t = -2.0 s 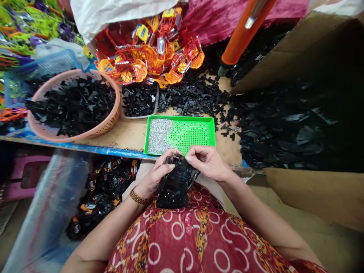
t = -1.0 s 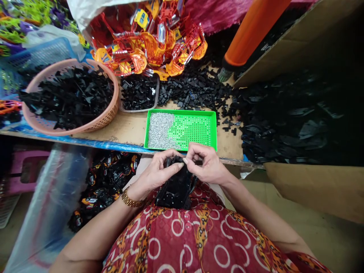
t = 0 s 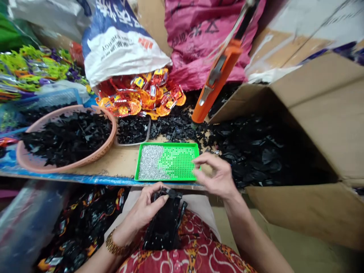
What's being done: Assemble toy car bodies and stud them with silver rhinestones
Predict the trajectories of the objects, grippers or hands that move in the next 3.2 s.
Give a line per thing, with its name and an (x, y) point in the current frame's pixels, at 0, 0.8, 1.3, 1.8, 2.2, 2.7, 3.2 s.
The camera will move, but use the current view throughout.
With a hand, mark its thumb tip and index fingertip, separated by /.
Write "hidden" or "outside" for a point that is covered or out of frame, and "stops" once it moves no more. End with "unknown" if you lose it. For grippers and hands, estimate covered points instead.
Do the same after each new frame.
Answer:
black toy car body: (165, 221) (162, 218) (161, 213) (161, 210) (161, 208) stops
orange electric screwdriver: (217, 82) (217, 99) (228, 99) (232, 82) (227, 109) (214, 121) (213, 121)
left hand: (171, 196)/(170, 196) (166, 191)/(167, 195) (167, 189)/(166, 190) (168, 188)/(167, 190) (166, 185)/(165, 188) (168, 182)/(168, 186) (167, 183)/(167, 186)
right hand: (192, 168)/(193, 164) (192, 107)/(196, 98) (195, 131)/(188, 117) (193, 106)/(195, 93) (187, 127)/(189, 115) (182, 129)/(187, 124) (181, 130)/(186, 123)

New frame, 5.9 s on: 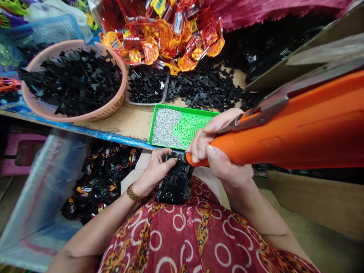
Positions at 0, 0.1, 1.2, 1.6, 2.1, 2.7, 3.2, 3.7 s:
black toy car body: (175, 180) (175, 180) (174, 173) (161, 169) (148, 163) (145, 162) (150, 169) (168, 180)
orange electric screwdriver: (279, 133) hidden (316, 70) outside (270, 33) stops
small black plastic piece: hidden hidden hidden hidden hidden hidden (149, 104) (174, 147)
left hand: (178, 159)/(176, 161) (179, 160)/(175, 163) (169, 145)/(175, 150) (154, 140)/(159, 144) (135, 135)/(154, 141) (134, 135)/(153, 136) (139, 138)/(155, 140) (175, 149)/(172, 154)
right hand: (200, 147)/(203, 149) (199, 151)/(205, 148) (242, 98)/(253, 79) (300, 60)/outside (165, 85)/(163, 84) (152, 77)/(150, 78) (147, 99)/(151, 99) (171, 145)/(171, 145)

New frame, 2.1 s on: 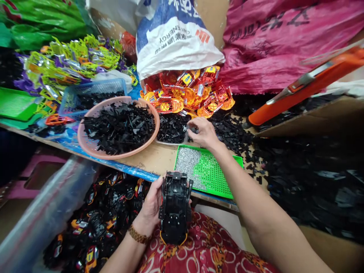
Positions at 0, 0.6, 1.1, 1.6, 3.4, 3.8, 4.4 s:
black toy car body: (175, 208) (173, 206) (179, 216) (199, 233) (195, 233) (194, 234) (194, 242)
small black plastic piece: hidden hidden (184, 152) (202, 192) (200, 206) (199, 208) (197, 211)
left hand: (166, 176)/(179, 182) (165, 176)/(179, 177) (172, 182)/(182, 181) (206, 197)/(198, 199) (193, 195)/(196, 199) unknown
right hand: (188, 130)/(186, 128) (179, 123)/(176, 123) (185, 149)/(185, 147) (200, 190)/(198, 189) (207, 209)/(207, 214) (205, 210)/(205, 216) (203, 217)/(205, 219)

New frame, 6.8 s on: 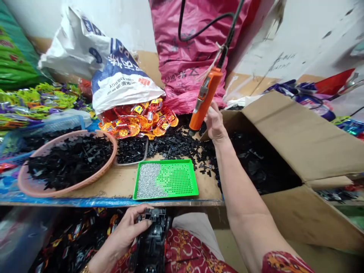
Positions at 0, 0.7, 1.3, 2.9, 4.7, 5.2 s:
black toy car body: (152, 240) (149, 236) (160, 225) (160, 228) (163, 231) (163, 231)
orange electric screwdriver: (205, 99) (205, 122) (193, 146) (185, 148) hidden (183, 179)
left hand: (152, 220)/(155, 213) (154, 214)/(154, 208) (158, 206)/(157, 202) (157, 207)/(157, 205) (158, 211)/(157, 210) (158, 210)/(158, 207)
right hand: (207, 109)/(201, 102) (188, 145)/(183, 129) (170, 158)/(171, 144) (166, 158)/(172, 149) unknown

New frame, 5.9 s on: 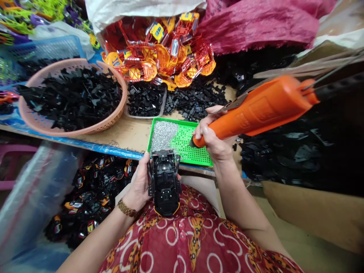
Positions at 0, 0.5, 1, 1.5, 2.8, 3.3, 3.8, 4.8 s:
black toy car body: (165, 183) (166, 183) (168, 184) (168, 187) (174, 191) (175, 191) (174, 191) (174, 198)
orange electric screwdriver: (253, 111) (242, 111) (240, 112) (266, 106) (250, 151) (259, 147) (263, 148) (282, 145)
left hand: (151, 151)/(173, 159) (155, 150)/(171, 158) (156, 153)/(170, 153) (159, 154)/(173, 161) (169, 154)/(182, 156) (173, 157)/(179, 152) (169, 159)/(176, 157) (178, 171)/(173, 172)
right hand: (201, 127)/(210, 112) (197, 124)/(204, 112) (196, 123)/(206, 114) (206, 123)/(217, 107) (182, 170)/(185, 148) (174, 168)/(187, 169) (205, 164)/(216, 129) (218, 158)/(236, 120)

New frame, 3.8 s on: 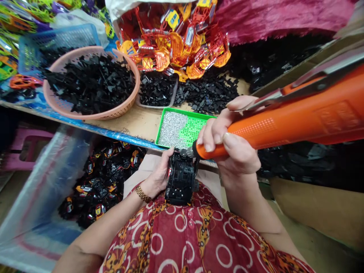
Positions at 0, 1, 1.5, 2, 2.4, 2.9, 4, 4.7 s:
orange electric screwdriver: (284, 118) (305, 115) (336, 121) (299, 106) (273, 107) (263, 109) (303, 117) (274, 128)
left hand: (178, 146)/(184, 146) (187, 156)/(182, 158) (177, 136)/(186, 142) (183, 146)/(187, 148) (183, 145)/(186, 148) (182, 147)/(186, 149) (174, 144)/(186, 150) (175, 143)/(182, 150)
right hand: (223, 136)/(234, 107) (235, 132)/(256, 97) (268, 126)/(302, 97) (226, 124)/(237, 107) (215, 123)/(224, 110) (210, 123)/(220, 110) (244, 124)/(265, 100) (190, 148)/(191, 131)

